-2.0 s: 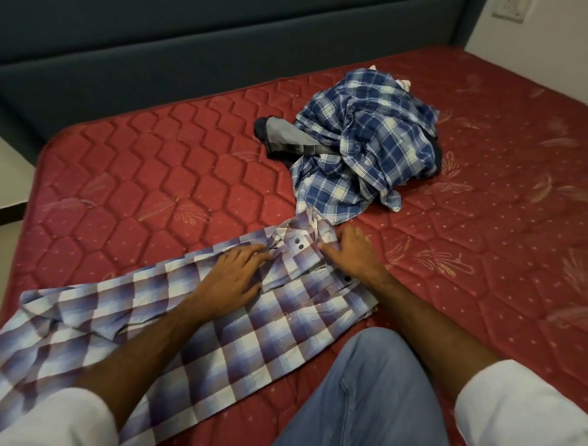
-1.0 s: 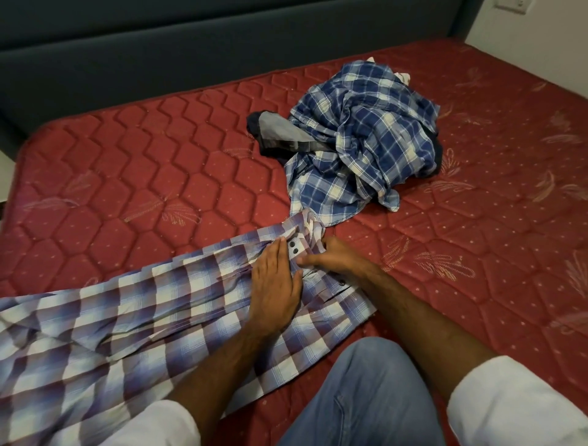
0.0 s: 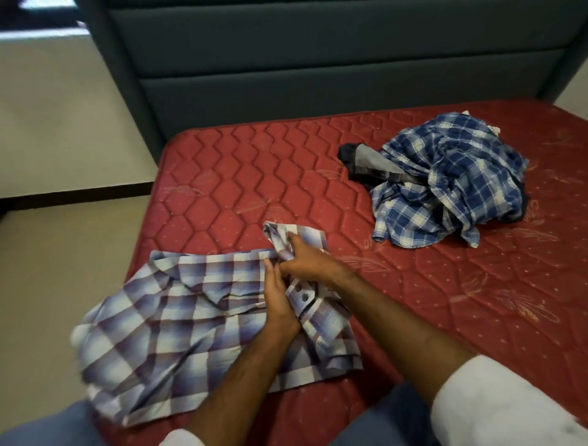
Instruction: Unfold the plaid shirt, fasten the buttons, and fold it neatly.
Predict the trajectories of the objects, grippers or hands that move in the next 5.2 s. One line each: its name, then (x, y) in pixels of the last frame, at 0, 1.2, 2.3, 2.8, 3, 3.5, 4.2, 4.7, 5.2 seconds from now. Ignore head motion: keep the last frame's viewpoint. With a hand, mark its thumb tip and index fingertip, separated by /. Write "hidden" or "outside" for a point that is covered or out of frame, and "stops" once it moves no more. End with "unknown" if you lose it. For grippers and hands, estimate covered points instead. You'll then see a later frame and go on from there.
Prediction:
purple and white plaid shirt: (221, 326) (229, 325) (262, 318) (260, 315) (258, 315) (274, 243) (261, 308) stops
left hand: (271, 257)/(294, 256) (248, 317)/(251, 285) (201, 302)/(207, 308) (225, 310)/(215, 283) (233, 336)/(228, 299) (233, 268)/(254, 261) (197, 293)/(200, 285) (192, 280)/(206, 280) (200, 280)/(211, 279)
right hand: (274, 267)/(284, 233) (306, 283)/(307, 282) (199, 308)/(222, 277) (291, 304)/(303, 301) (278, 304)/(280, 303) (269, 226)/(252, 212) (333, 289)/(333, 282) (338, 307)/(331, 296) (315, 281)/(313, 279)

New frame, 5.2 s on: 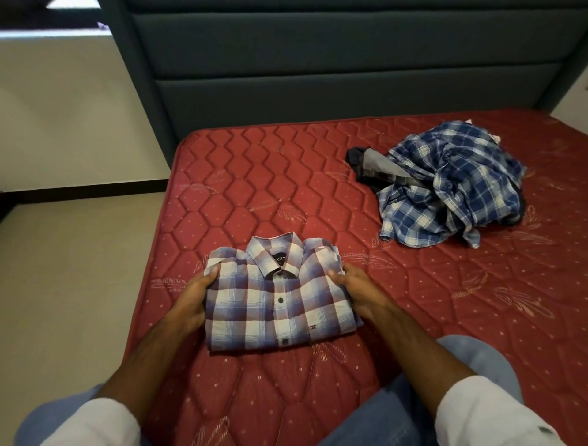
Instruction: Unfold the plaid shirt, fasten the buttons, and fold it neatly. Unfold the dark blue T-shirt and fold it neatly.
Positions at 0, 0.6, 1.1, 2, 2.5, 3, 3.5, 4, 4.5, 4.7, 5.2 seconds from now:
purple and white plaid shirt: (277, 297) (282, 299) (282, 299) (228, 151) (227, 144) stops
blue plaid shirt: (452, 182) (452, 182) (452, 182) (452, 182) (452, 182) (452, 182) (444, 189) (463, 214) (506, 238) (509, 272) outside
red garment: hidden hidden hidden hidden hidden hidden hidden hidden (541, 162) (541, 162) (475, 267)
left hand: (220, 272)/(230, 272) (223, 274)/(218, 284) (230, 273)/(240, 284) (199, 134)/(191, 134) (208, 164)/(191, 157) (317, 226)/(307, 216) (400, 191)/(392, 171) (436, 211)/(433, 192) (512, 293)/(524, 302) (440, 214)/(444, 218) (424, 231)/(425, 228)
right hand: (328, 275)/(326, 273) (337, 278)/(340, 282) (320, 270)/(321, 271) (250, 131)/(252, 133) (256, 163)/(264, 154) (377, 218)/(374, 204) (464, 190)/(454, 174) (464, 273)/(451, 269) (455, 229)/(456, 193) (476, 257)/(457, 246) (476, 226)/(482, 212)

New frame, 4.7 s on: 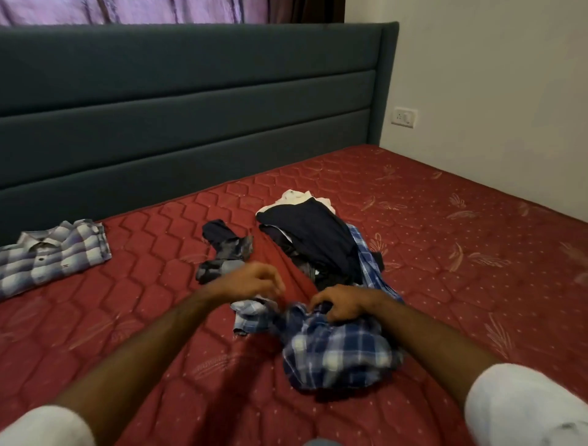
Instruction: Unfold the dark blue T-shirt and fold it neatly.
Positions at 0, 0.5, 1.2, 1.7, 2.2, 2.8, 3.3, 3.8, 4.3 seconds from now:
dark blue T-shirt: (312, 235) (312, 235) (386, 176) (411, 291) (316, 53) outside outside outside (30, 302)
blue plaid shirt: (335, 349) (404, 402) stops
gray and black camouflage garment: (225, 256) (225, 256) (328, 243) (310, 270) (289, 302) stops
red garment: (280, 269) (310, 350) (319, 370) stops
left hand: (274, 291)/(282, 292) (281, 301)/(285, 295) (320, 278)/(291, 231) (268, 246)/(269, 246) (319, 126)/(317, 112) outside outside outside outside
right hand: (328, 320)/(311, 312) (319, 286)/(326, 265) (402, 176)/(396, 175) (405, 221)/(412, 218) outside (40, 43)/(64, 49) outside (3, 169)/outside outside/(30, 117)

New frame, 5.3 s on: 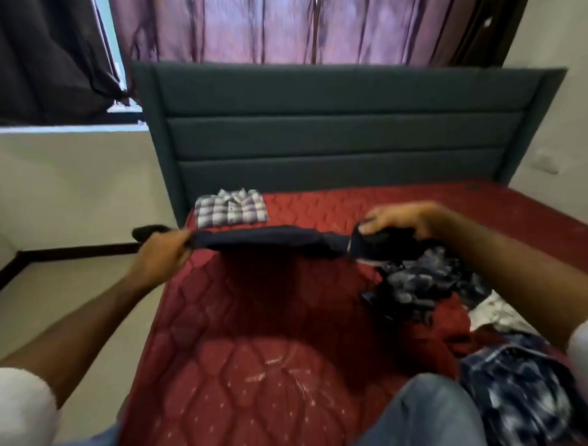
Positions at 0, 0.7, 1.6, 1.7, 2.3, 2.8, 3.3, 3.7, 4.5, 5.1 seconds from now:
dark blue T-shirt: (271, 241) (267, 340) (289, 322) (279, 320) (265, 315) (261, 311) (278, 311) (292, 302) (281, 308) (254, 321)
left hand: (191, 258)/(189, 254) (215, 373)/(199, 375) (260, 266)/(247, 269) (242, 272)/(230, 272) (192, 270)/(191, 265) (198, 259)/(193, 254) (286, 271)/(292, 255) (289, 236)/(277, 235) (277, 235)/(275, 232) (177, 319)/(169, 323)
right hand: (357, 256)/(362, 262) (324, 341)/(319, 347) (330, 238)/(329, 249) (320, 235)/(322, 245) (313, 237)/(312, 239) (296, 238)/(299, 236) (312, 216)/(322, 209) (314, 241)/(320, 243) (295, 233)/(301, 227) (201, 290)/(201, 282)

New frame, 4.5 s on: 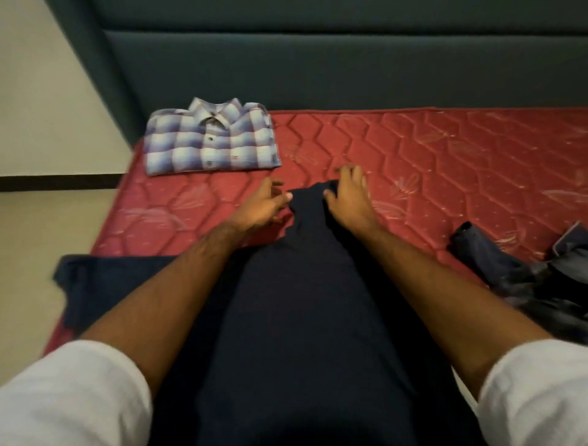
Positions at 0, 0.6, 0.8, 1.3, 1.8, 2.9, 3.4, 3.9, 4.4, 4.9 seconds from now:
dark blue T-shirt: (289, 336) (226, 436) (225, 441) outside outside outside outside outside outside (362, 369)
gray and black camouflage garment: (537, 285) (537, 285) (537, 285) (537, 285) (537, 285) (537, 285) (537, 285) outside outside outside
left hand: (289, 200)/(286, 193) (39, 426)/(25, 430) (43, 441)/(24, 439) outside outside outside outside (423, 356)/(431, 314) (437, 328)/(439, 322) (488, 297)/(479, 292)
right hand: (325, 194)/(338, 181) (117, 333)/(121, 309) (94, 356)/(113, 325) (66, 411)/(75, 358) outside outside outside (543, 419)/(524, 376) outside (562, 414)/outside

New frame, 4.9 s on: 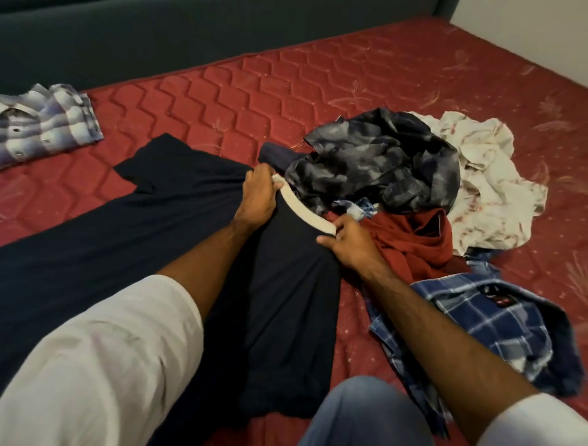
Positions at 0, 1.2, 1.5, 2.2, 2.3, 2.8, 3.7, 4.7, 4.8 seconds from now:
dark blue T-shirt: (184, 262) (131, 356) (123, 376) (114, 306) (114, 298) (113, 291) (138, 282) (160, 275) (162, 274)
left hand: (276, 185)/(271, 185) outside outside outside outside (179, 281)/(168, 281) (214, 226)/(205, 219) (215, 211)/(206, 209) (211, 207)/(202, 205)
right hand: (318, 239)/(332, 230) (335, 392)/(314, 404) (341, 367)/(323, 375) (259, 201)/(239, 187) (251, 200)/(244, 170) (301, 263)/(310, 248) (311, 236)/(320, 232) (259, 175)/(260, 173) (256, 176)/(257, 177)

